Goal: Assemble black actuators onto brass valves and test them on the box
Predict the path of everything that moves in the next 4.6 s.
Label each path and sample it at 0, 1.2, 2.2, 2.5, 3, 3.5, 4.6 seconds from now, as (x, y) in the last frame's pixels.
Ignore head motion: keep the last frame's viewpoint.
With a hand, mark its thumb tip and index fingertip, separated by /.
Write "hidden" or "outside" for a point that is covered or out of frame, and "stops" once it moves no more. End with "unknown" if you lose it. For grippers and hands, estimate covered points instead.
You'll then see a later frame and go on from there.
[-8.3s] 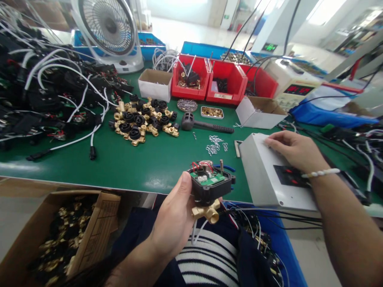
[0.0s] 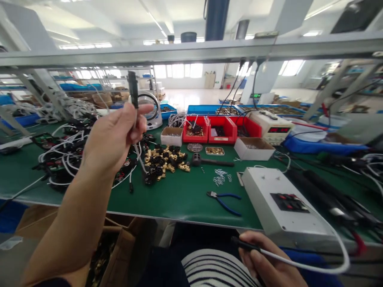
black actuator with white cable: (152, 175) (164, 188) (151, 192) (150, 189) (189, 202) (206, 219) (208, 228)
white test cable with black connector: (317, 269) (310, 230) (293, 241) (286, 239) (272, 233) stops
left hand: (129, 103)/(151, 114) (226, 239)/(236, 241) (197, 210)/(196, 202) (157, 189)/(142, 186) (189, 211)/(184, 192) (200, 242)/(198, 207) (197, 250)/(198, 212)
right hand: (251, 245)/(240, 239) (285, 238)/(269, 233) (251, 249)/(247, 265) (268, 256)/(264, 261) (266, 177)/(261, 177) (268, 175)/(262, 179) outside

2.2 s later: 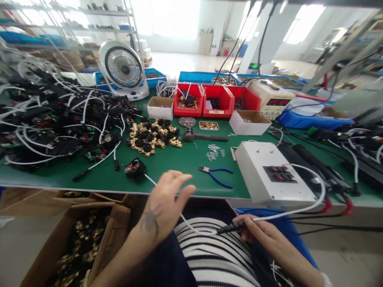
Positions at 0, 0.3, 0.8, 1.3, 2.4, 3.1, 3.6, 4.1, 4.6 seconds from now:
black actuator with white cable: (136, 169) (138, 167) (181, 177) (201, 195) (204, 206) (190, 198) (195, 193) (187, 175) (186, 167)
brass valve with black collar: hidden hidden hidden hidden hidden hidden hidden (150, 149) (202, 191)
white test cable with black connector: (293, 212) (288, 211) (274, 206) (274, 206) (274, 206) (274, 206) (274, 206) (274, 206) hidden
left hand: (189, 185)/(189, 178) (146, 165)/(129, 164) (181, 186)/(176, 168) (193, 216)/(191, 183) (190, 224)/(192, 189) (183, 191)/(188, 179) (192, 196)/(189, 199) (153, 152)/(154, 145) (208, 202)/(202, 175)
right hand: (242, 216)/(235, 228) (258, 222)/(252, 225) (262, 150)/(256, 151) (264, 148)/(257, 152) (376, 261)/(349, 270) (195, 220)/(200, 182) (194, 209)/(197, 181) (193, 183)/(196, 172) (203, 207)/(197, 183)

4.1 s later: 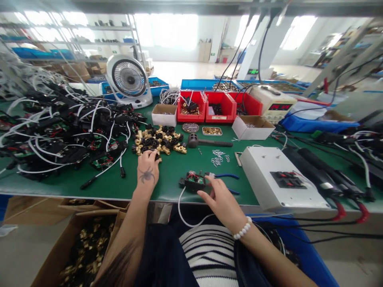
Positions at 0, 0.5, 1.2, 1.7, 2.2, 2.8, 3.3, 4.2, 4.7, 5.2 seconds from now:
black actuator with white cable: (194, 183) (196, 175) (196, 175) (198, 178) (201, 180) (209, 187) (218, 179) (215, 185) (214, 186) (226, 193)
brass valve with black collar: (156, 155) (213, 200) (223, 210) (225, 209) (217, 215) (221, 218) (224, 201) (227, 210) (226, 215) (239, 227)
left hand: (159, 159)/(160, 152) (220, 211)/(213, 184) (193, 171)/(196, 178) (205, 180)/(199, 170) (196, 178)/(200, 163) (207, 192)/(205, 162) (230, 220)/(209, 167) (227, 219)/(209, 178) (226, 224)/(205, 178) (237, 229)/(213, 187)
right hand: (200, 190)/(202, 179) (215, 217)/(207, 192) (225, 224)/(219, 197) (239, 218)/(222, 200) (227, 224)/(215, 201) (231, 219)/(215, 204) (234, 196)/(221, 189) (244, 173)/(219, 170) (260, 157)/(260, 153) (277, 177)/(243, 160)

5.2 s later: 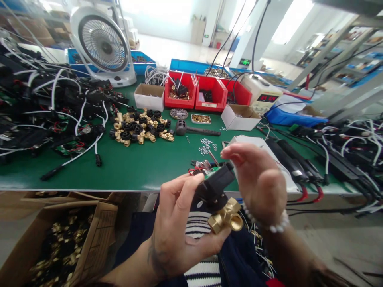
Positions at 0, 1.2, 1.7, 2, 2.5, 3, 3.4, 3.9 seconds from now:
black actuator with white cable: (214, 180) (196, 171) (218, 180) (213, 179) (191, 163) (174, 173) (117, 144) (154, 158)
brass valve with black collar: (224, 214) (208, 205) (229, 216) (226, 216) (202, 187) (191, 191) (196, 198) (195, 213)
left hand: (221, 216)/(200, 174) (205, 212)/(181, 168) (226, 222)/(205, 170) (222, 218)/(199, 170) (200, 198)/(179, 157) (182, 180)/(169, 155) (112, 143)/(112, 135) (152, 153)/(145, 146)

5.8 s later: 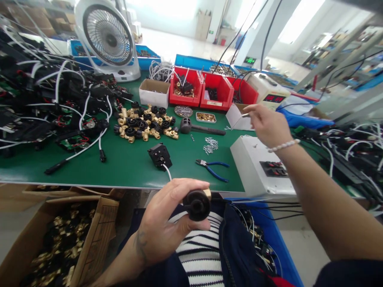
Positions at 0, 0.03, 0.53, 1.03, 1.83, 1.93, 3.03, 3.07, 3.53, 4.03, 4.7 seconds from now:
black actuator with white cable: (160, 155) (160, 155) (160, 155) (160, 155) (160, 155) (160, 155) (160, 155) (160, 155) (160, 155) (166, 156) (185, 164)
brass valve with black collar: (198, 204) (199, 203) (217, 214) (215, 209) (209, 205) (209, 204) (191, 194) (190, 194) (174, 169) (190, 183) (194, 194)
L-shaped metal key tool: (247, 115) (254, 113) (258, 141) (291, 136) hidden hidden (273, 164) (243, 155) (189, 147) (159, 142) (159, 142)
left hand: (211, 222)/(207, 186) (211, 222)/(207, 185) (229, 236)/(227, 194) (226, 229)/(225, 190) (219, 217)/(222, 190) (217, 214)/(219, 189) (202, 208)/(199, 178) (203, 210)/(198, 179) (179, 172)/(175, 157) (172, 157)/(161, 152) (176, 167)/(182, 146)
right hand: (250, 117)/(244, 114) (258, 115)/(251, 109) (262, 138)/(258, 137) (294, 136)/(286, 131) (229, 204)/(216, 203) (227, 204)/(214, 202) (251, 170)/(241, 157) (232, 166)/(224, 159) (194, 165)/(177, 156) (197, 180)/(186, 175) (201, 195)/(190, 182)

